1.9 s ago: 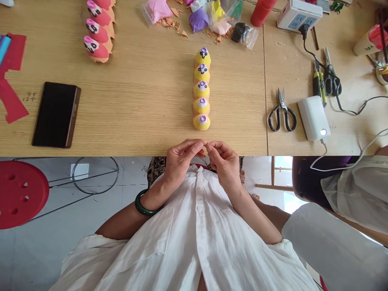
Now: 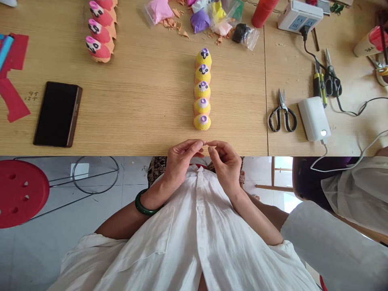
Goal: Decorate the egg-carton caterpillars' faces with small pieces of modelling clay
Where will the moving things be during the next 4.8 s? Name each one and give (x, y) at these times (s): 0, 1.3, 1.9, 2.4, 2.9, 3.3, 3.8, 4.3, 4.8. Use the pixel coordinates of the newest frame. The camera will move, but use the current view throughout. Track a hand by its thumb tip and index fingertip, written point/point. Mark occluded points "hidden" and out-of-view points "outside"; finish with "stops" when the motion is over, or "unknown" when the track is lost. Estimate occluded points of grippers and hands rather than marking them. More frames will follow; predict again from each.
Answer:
left hand: (204, 141)/(204, 143) (206, 146)/(208, 144) (205, 147)/(208, 145) (204, 146)/(206, 148) (202, 145)/(206, 146) (201, 149)/(205, 143) (201, 147)/(206, 146) (204, 148)/(204, 150) (206, 151)/(204, 149)
right hand: (208, 146)/(206, 147) (207, 144)/(208, 153) stops

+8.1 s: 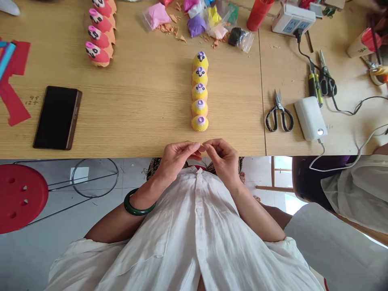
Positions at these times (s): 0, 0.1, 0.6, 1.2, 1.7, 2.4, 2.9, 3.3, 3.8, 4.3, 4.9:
small piece of black modelling clay: (202, 145) hidden hidden hidden hidden (201, 63) (204, 67) (206, 67) stops
left hand: (202, 143)/(203, 149) (200, 138)/(201, 141) (201, 107)/(202, 93) (213, 75)/(215, 67) (210, 70)/(211, 75) (200, 61)/(202, 80) (200, 60)/(205, 71) (212, 74)/(212, 72) (206, 67)/(211, 64) (208, 68)/(211, 71) (198, 57)/(204, 64)
right hand: (204, 144)/(204, 147) (211, 132)/(210, 140) (216, 83)/(215, 96) (219, 56)/(219, 78) (215, 59)/(213, 87) (213, 59)/(211, 83) (211, 58)/(212, 83) (211, 56)/(217, 88) (209, 56)/(211, 83) (209, 57)/(214, 84) (209, 56)/(211, 80)

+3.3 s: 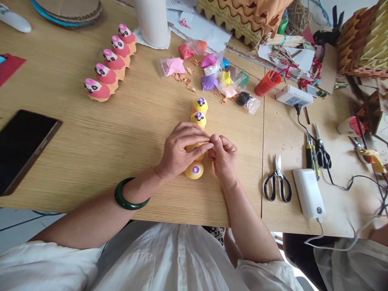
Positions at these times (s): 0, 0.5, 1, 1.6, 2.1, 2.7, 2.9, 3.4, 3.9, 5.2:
left hand: (212, 143)/(213, 140) (207, 137)/(213, 134) (209, 138)/(211, 139) (201, 129)/(206, 130) (202, 131)/(207, 131) (207, 136)/(211, 137) (205, 135)/(211, 133) (205, 135)/(209, 135) stops
right hand: (213, 133)/(215, 153) (212, 133)/(210, 148) (212, 133)/(212, 150) (212, 131)/(211, 144) (211, 131)/(209, 144) (211, 131)/(210, 150) (209, 133)/(207, 145) (210, 133)/(206, 144) (207, 133)/(205, 143) (204, 135)/(204, 143)

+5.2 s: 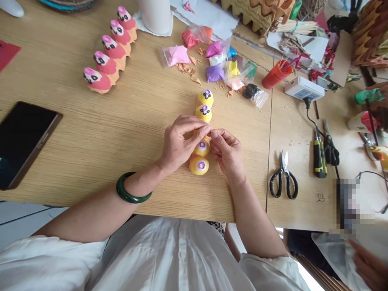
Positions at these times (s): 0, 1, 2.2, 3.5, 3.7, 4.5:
right hand: (211, 129)/(210, 138) (212, 129)/(213, 137) (212, 129)/(213, 138) (213, 132)/(211, 132) (215, 130)/(216, 132) (213, 133)/(211, 134)

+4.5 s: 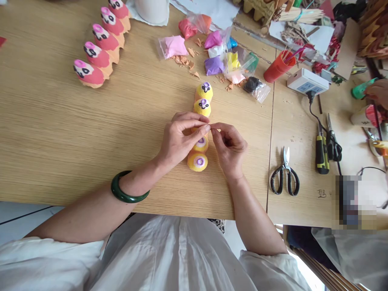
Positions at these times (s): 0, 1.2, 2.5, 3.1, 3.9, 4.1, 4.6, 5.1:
small piece of black modelling clay: (210, 125) (213, 126) (210, 126) (211, 127) (216, 124) (216, 127) (215, 138) (205, 138)
left hand: (209, 125)/(211, 129) (209, 122)/(214, 120) (208, 123)/(211, 126) (210, 124)/(211, 129) (204, 126)/(211, 113) (201, 119)/(208, 116) (199, 145)/(203, 134) (196, 141)/(204, 130)
right hand: (213, 128)/(210, 130) (214, 123)/(212, 132) (213, 124)/(212, 132) (213, 123)/(213, 132) (217, 120)/(219, 127) (217, 125)/(219, 130) (215, 137)/(218, 139) (204, 138)/(209, 140)

